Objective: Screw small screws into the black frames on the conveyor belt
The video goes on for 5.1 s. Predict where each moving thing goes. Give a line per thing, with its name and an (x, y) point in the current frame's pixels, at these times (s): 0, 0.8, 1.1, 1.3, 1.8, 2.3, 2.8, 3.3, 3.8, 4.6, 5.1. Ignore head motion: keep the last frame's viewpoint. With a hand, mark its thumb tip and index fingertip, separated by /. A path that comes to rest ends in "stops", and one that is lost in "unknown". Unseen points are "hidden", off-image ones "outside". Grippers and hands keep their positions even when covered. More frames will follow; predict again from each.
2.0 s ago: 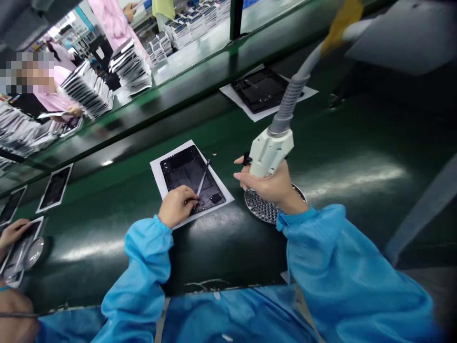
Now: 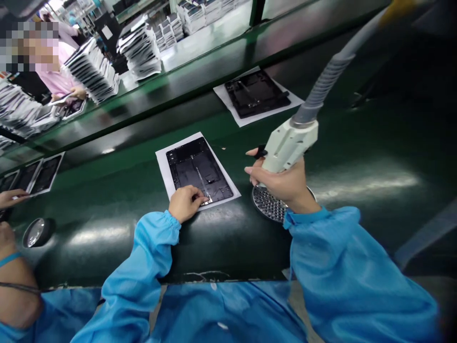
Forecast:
white electric screwdriver: (289, 146) (233, 153) (235, 154) (234, 155) (229, 159) (221, 159) (329, 137) (302, 140) (302, 140) (226, 150) (220, 156)
black tablet frame on white sheet: (199, 171) (192, 166) (191, 166) (192, 166) (191, 164) (189, 161) (196, 168) stops
left hand: (206, 198)/(203, 200) (211, 197)/(215, 192) (212, 197)/(216, 193) (212, 197)/(216, 193) (211, 197)/(216, 192) (209, 196)/(212, 189) (208, 198)/(208, 189) (208, 198)/(205, 191) (207, 199)/(205, 191) (213, 201)/(210, 194) (214, 200)/(212, 193)
right hand: (243, 168)/(248, 159) (203, 170)/(207, 160) (203, 170)/(208, 161) (202, 173)/(206, 164) (200, 175)/(206, 169) (195, 173)/(200, 169) (259, 156)/(270, 143) (250, 158)/(258, 148) (249, 160)/(256, 149) (197, 169)/(200, 159) (194, 175)/(196, 167)

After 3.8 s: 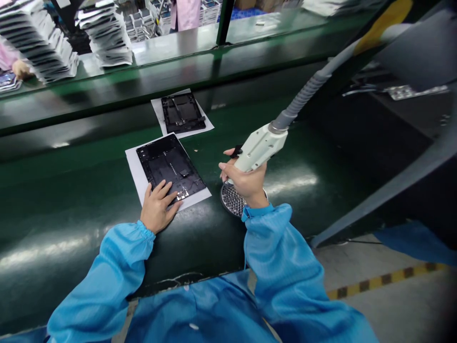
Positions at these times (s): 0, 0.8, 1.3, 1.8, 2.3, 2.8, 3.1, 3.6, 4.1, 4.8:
white electric screwdriver: (259, 149) (200, 153) (194, 159) (212, 150) (288, 145) (267, 145) (267, 144) (201, 158) (198, 167) (236, 155)
left hand: (180, 202)/(178, 194) (186, 203)/(183, 196) (187, 202)/(184, 195) (186, 203)/(183, 196) (182, 201)/(180, 195) (181, 200)/(180, 193) (181, 200)/(179, 194) (188, 206)/(182, 191) (190, 206)/(184, 192) (183, 210)/(181, 196)
right hand: (219, 164)/(224, 154) (171, 171)/(175, 161) (168, 178)/(170, 170) (176, 170)/(182, 156) (234, 161)/(243, 150) (226, 160)/(233, 151) (227, 159)/(235, 150) (170, 178)/(173, 168) (169, 186)/(172, 177) (195, 171)/(201, 158)

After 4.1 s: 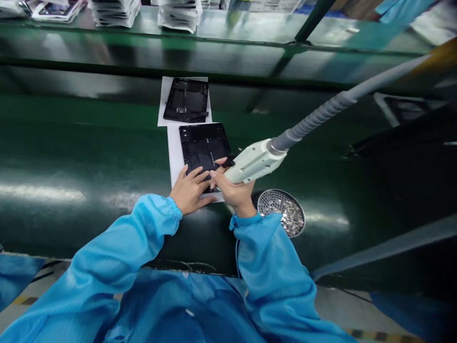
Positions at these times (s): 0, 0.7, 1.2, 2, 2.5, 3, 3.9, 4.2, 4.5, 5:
white electric screwdriver: (255, 162) (313, 163) (307, 170) (236, 176) (231, 175) (241, 173) (262, 170) (248, 170) (243, 165) (251, 164)
black tablet frame on white sheet: (206, 155) (206, 155) (209, 163) (210, 79) stops
black tablet frame on white sheet: (186, 100) (186, 100) (186, 100) (186, 100) (159, 83) (159, 135) (170, 201) (178, 185) (183, 176) (194, 158)
left hand: (216, 199)/(213, 183) (208, 200)/(208, 186) (182, 181)/(169, 189) (200, 109)/(196, 102) (145, 118)/(153, 120) (158, 165)/(165, 162) (139, 178)/(123, 174) unknown
right hand: (211, 171)/(218, 163) (249, 165)/(263, 154) (249, 173)/(258, 168) (223, 181)/(220, 176) (217, 181)/(216, 178) unknown

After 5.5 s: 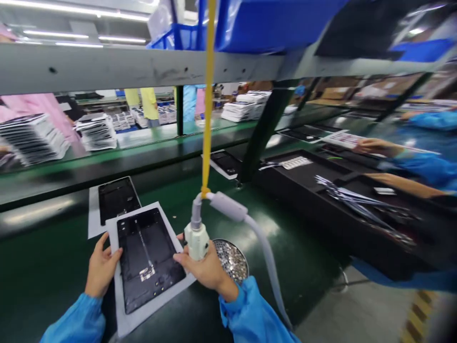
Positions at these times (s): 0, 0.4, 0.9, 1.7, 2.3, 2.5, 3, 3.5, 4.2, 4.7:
white electric screwdriver: (196, 240) (197, 241) (207, 235) (234, 218) (233, 218) (237, 221) (238, 222) (240, 221) (241, 221) (243, 230)
left hand: (121, 247)/(107, 233) (143, 266)/(143, 261) (167, 314)/(169, 306) (162, 307)/(164, 302) (163, 306)/(164, 300) (162, 306)/(165, 302) (152, 283)/(148, 287) (162, 292)/(160, 300) (160, 295)/(159, 299) (167, 296)/(171, 294)
right hand: (172, 257)/(174, 243) (172, 256)/(174, 243) (181, 252)/(186, 244) (206, 230)/(209, 220) (204, 230)/(208, 222) (205, 232)/(209, 223) (205, 232)/(210, 228) (206, 234)/(210, 226) (207, 235)/(211, 226) (207, 242)/(212, 231)

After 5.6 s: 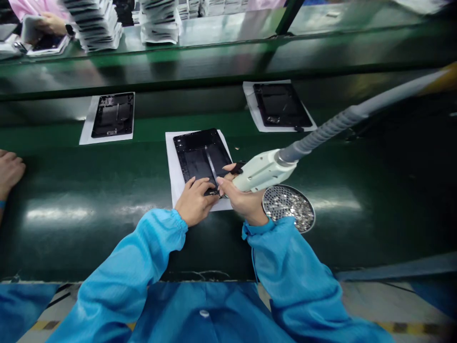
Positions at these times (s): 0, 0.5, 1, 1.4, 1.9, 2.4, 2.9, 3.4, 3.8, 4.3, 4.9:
white electric screwdriver: (263, 171) (389, 153) (365, 156) (359, 155) (357, 154) (270, 156) (251, 166) (360, 150) (395, 158) (364, 157) (391, 152)
left hand: (216, 200)/(220, 199) (214, 199)/(217, 197) (212, 198)/(215, 196) (212, 198)/(215, 196) (212, 197)/(212, 189) stops
right hand: (217, 177)/(225, 170) (289, 162)/(309, 151) (287, 159)/(304, 151) (286, 160)/(299, 153) (287, 160)/(302, 151) (221, 167)/(226, 157) (210, 176)/(216, 168) (261, 166)/(275, 152) (300, 162)/(318, 153) (286, 162)/(301, 154) (276, 163)/(293, 149)

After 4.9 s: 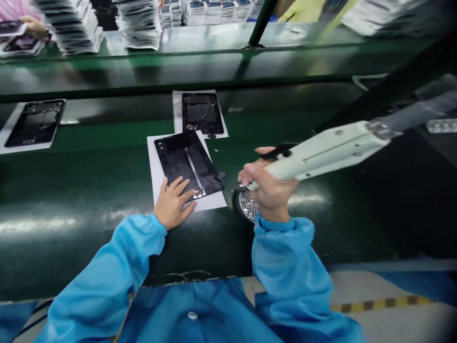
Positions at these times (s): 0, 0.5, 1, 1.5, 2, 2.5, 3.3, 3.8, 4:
white electric screwdriver: (325, 152) (232, 154) (225, 160) (287, 161) (282, 168) (250, 174) (236, 179) (236, 175) (248, 169)
black tablet frame on white sheet: (187, 167) (187, 167) (187, 167) (185, 174) (181, 173) (108, 102) (121, 100) stops
black tablet frame on white sheet: (201, 113) (201, 113) (201, 113) (201, 113) (201, 113) (201, 113) (197, 88) (239, 106) (269, 118)
left hand: (194, 202)/(194, 192) (197, 203)/(196, 192) (197, 203)/(197, 192) (182, 201)/(177, 195) (155, 192)/(149, 202) (68, 116)/(55, 114) (156, 138)/(158, 138) unknown
right hand: (243, 164)/(255, 151) (194, 168)/(200, 158) (189, 174)/(193, 166) (227, 170)/(237, 161) (227, 175)/(236, 165) (219, 177)/(221, 169) (216, 179)/(215, 174) (220, 176)/(220, 170) (225, 172)/(227, 169)

